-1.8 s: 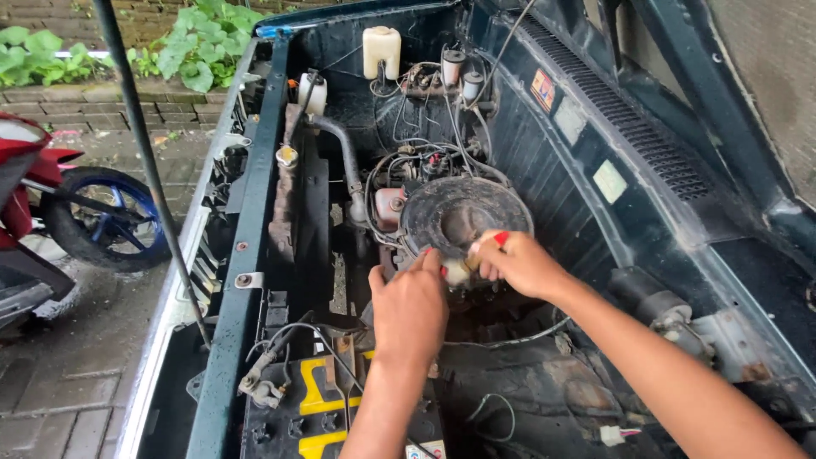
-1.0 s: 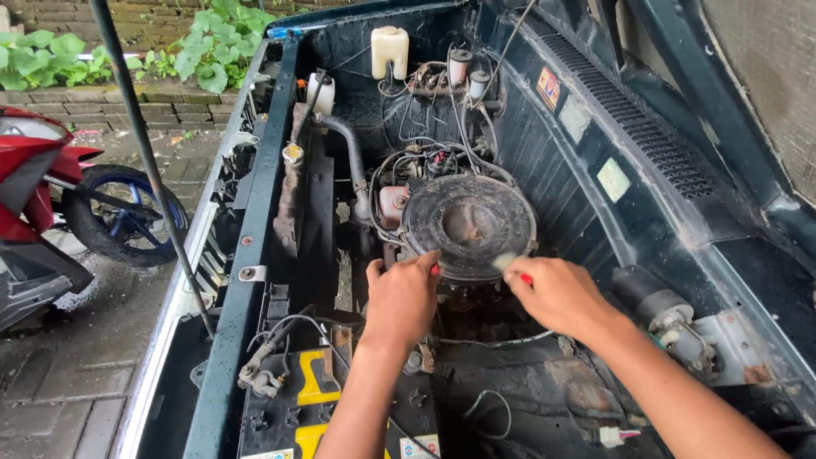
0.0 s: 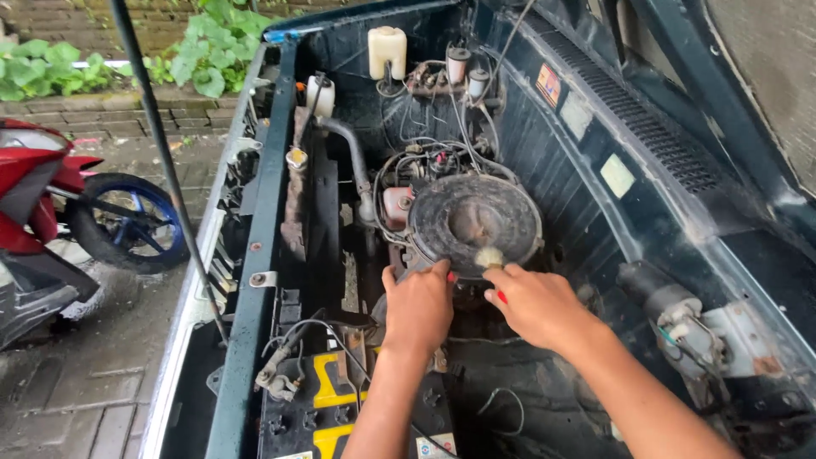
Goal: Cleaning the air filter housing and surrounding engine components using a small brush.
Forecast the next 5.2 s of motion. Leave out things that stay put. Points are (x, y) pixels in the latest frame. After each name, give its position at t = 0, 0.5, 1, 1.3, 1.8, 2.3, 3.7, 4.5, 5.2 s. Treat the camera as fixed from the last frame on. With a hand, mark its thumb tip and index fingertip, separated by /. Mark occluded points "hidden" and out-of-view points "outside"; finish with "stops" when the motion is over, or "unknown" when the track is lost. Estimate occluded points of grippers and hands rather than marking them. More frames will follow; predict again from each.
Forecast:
red-handled brush with pale bristles: (496, 275) (531, 272) (542, 271) (533, 268) (527, 263) (455, 288) hidden hidden (426, 283)
red-handled brush with dark bristles: (451, 277) (433, 269) (445, 269) (456, 277) (455, 284) (418, 253) (392, 244) stops
left hand: (448, 280)/(445, 270) (431, 274)/(435, 261) (451, 273)/(450, 266) (462, 285)/(461, 280) (456, 307)/(457, 305) (421, 252)/(416, 233) (393, 243)/(390, 227) stops
right hand: (489, 294)/(488, 281) (526, 285)/(524, 275) (539, 280)/(533, 275) (532, 278)/(528, 271) (525, 272)/(525, 260) (457, 298)/(445, 284) (435, 268)/(460, 280) (433, 279)/(456, 290) (417, 292)/(434, 300)

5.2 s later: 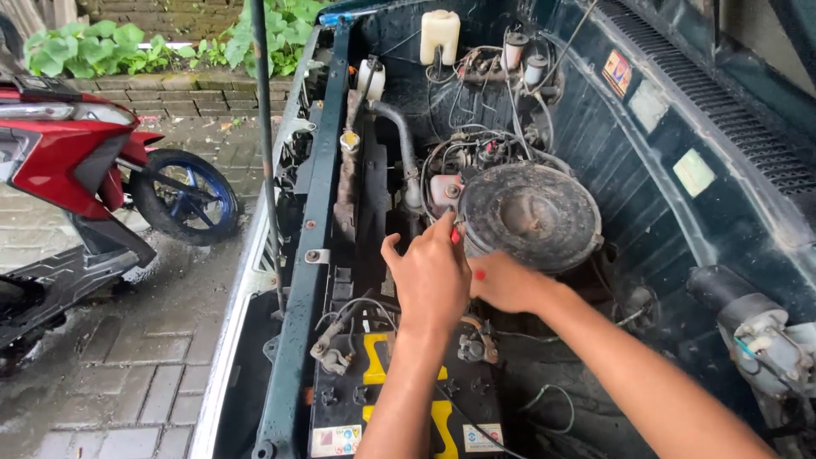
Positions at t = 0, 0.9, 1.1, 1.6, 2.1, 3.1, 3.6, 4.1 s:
red-handled brush with dark bristles: (455, 235) (469, 227) (467, 225) (472, 228) (471, 231) (465, 231) (446, 220) (436, 216)
left hand: (457, 231)/(451, 219) (476, 224)/(467, 209) (474, 223)/(466, 208) (480, 225)/(473, 209) (481, 226)/(474, 212) (473, 227)/(467, 212) (456, 216)/(452, 198) (450, 208)/(445, 186)
right hand: (468, 282)/(485, 292) (441, 272)/(455, 281) (445, 276)/(461, 288) (449, 276)/(474, 292) (481, 266)/(494, 283) (476, 274)/(493, 296) (439, 216)/(440, 240) (446, 220)/(459, 239)

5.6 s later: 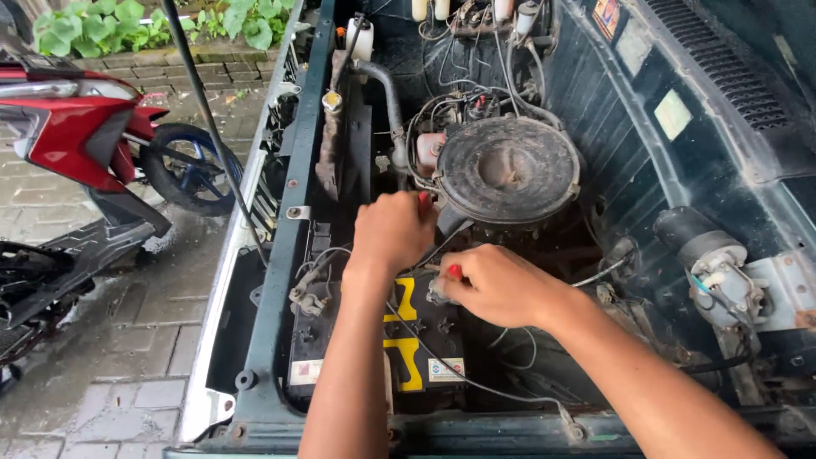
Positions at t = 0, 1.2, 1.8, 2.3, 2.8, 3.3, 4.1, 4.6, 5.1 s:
red-handled brush with pale bristles: (450, 278) (432, 290) (439, 286) (453, 262) (500, 221) (485, 230) (430, 300) (448, 293) (449, 250)
red-handled brush with dark bristles: (425, 201) (413, 198) (411, 208) (404, 204) (418, 230) (427, 239) (391, 214) (406, 208) (395, 197)
left hand: (435, 209)/(423, 224) (427, 209)/(414, 221) (419, 216)/(412, 222) (416, 209)/(407, 212) (418, 201)/(413, 216) (436, 222)/(430, 240) (402, 225)/(393, 232) (411, 194)/(407, 207) (398, 184)/(399, 196)
right hand: (445, 278)/(465, 302) (421, 299)/(453, 313) (430, 289)/(452, 301) (443, 259)/(463, 277) (495, 208)/(518, 237) (477, 218)/(505, 242) (429, 305)/(430, 315) (438, 293)/(469, 314) (440, 253)/(440, 259)

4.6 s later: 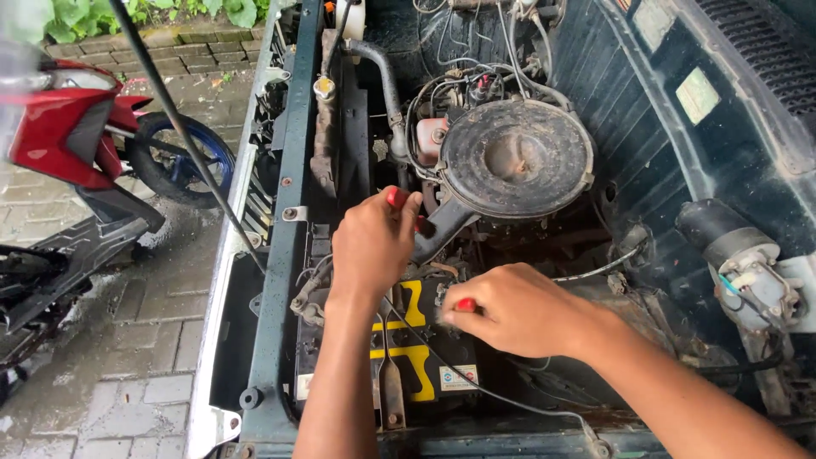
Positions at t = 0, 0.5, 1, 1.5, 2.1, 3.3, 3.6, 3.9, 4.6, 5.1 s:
red-handled brush with pale bristles: (459, 307) (459, 260) (460, 245) (437, 282) (567, 190) (528, 208) (548, 194) (513, 215) (542, 186) (521, 199)
red-handled brush with dark bristles: (409, 213) (397, 203) (390, 192) (386, 190) (427, 210) (452, 218) (442, 213) (453, 219) (446, 216) (444, 211)
left hand: (414, 199)/(410, 210) (400, 189)/(401, 201) (388, 176)/(392, 182) (404, 180)/(404, 173) (433, 209)/(441, 200) (468, 215)/(468, 208) (456, 209)/(456, 196) (467, 213)/(466, 201) (460, 213)/(459, 203) (454, 207)/(455, 199)
right hand: (449, 307)/(484, 331) (450, 265)/(449, 269) (456, 248)/(453, 245) (435, 295)/(428, 290) (562, 199)/(559, 196) (517, 218)/(509, 213) (535, 202)/(533, 183) (507, 217)/(497, 211) (537, 198)/(527, 187) (514, 206)/(505, 193)

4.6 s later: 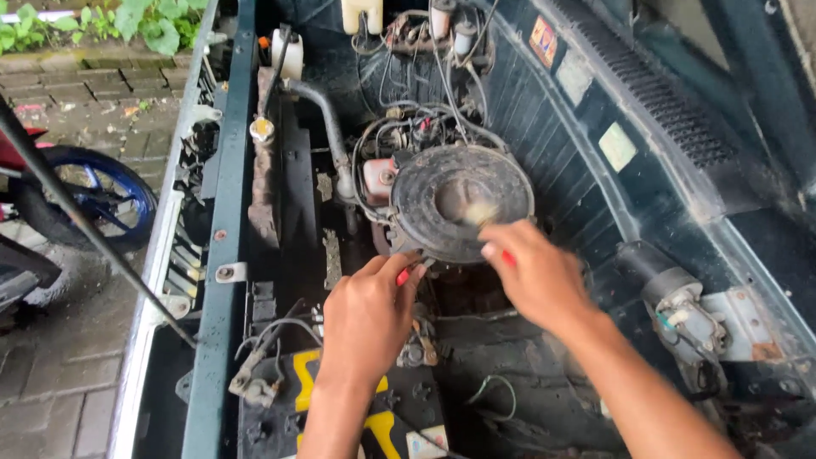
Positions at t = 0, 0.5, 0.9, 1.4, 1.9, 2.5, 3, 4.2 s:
red-handled brush with pale bristles: (493, 236) (475, 249) (475, 225) (458, 189) (463, 191) (469, 191) (469, 192) (470, 202)
right hand: (490, 249)/(479, 236) (469, 257)/(458, 243) (474, 229)/(467, 225) (452, 185)/(454, 192) (459, 187)/(454, 194) (467, 185)/(460, 195) (469, 188)/(458, 201) (460, 204)/(469, 219)

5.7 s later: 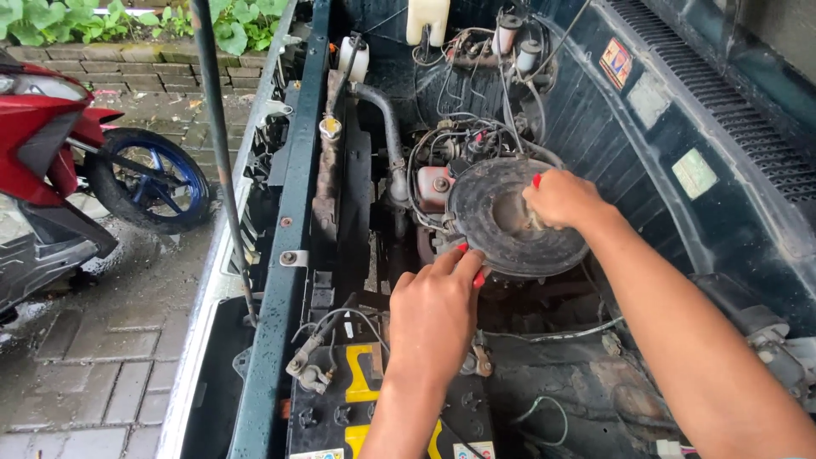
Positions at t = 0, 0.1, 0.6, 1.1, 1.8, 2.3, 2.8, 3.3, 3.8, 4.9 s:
red-handled brush with pale bristles: (535, 199) (535, 194) (532, 184) (540, 192) (543, 177) (525, 196) (519, 194) (536, 172) (548, 206) (617, 215)
left hand: (467, 277)/(474, 266) (467, 280)/(475, 273) (469, 280)/(476, 266) (470, 277)/(476, 263) (482, 279)/(484, 265) (485, 279)/(486, 265) (480, 278)/(483, 269) (474, 281)/(482, 276) (474, 279)/(478, 272) (486, 284)/(488, 270)
right hand: (531, 190)/(552, 215) (528, 181)/(533, 214) (521, 166)/(543, 192) (534, 171)/(546, 220) (540, 167)/(536, 185) (513, 202)/(526, 215) (514, 181)/(504, 201) (538, 155)/(521, 186) (546, 203)/(540, 230) (616, 206)/(605, 222)

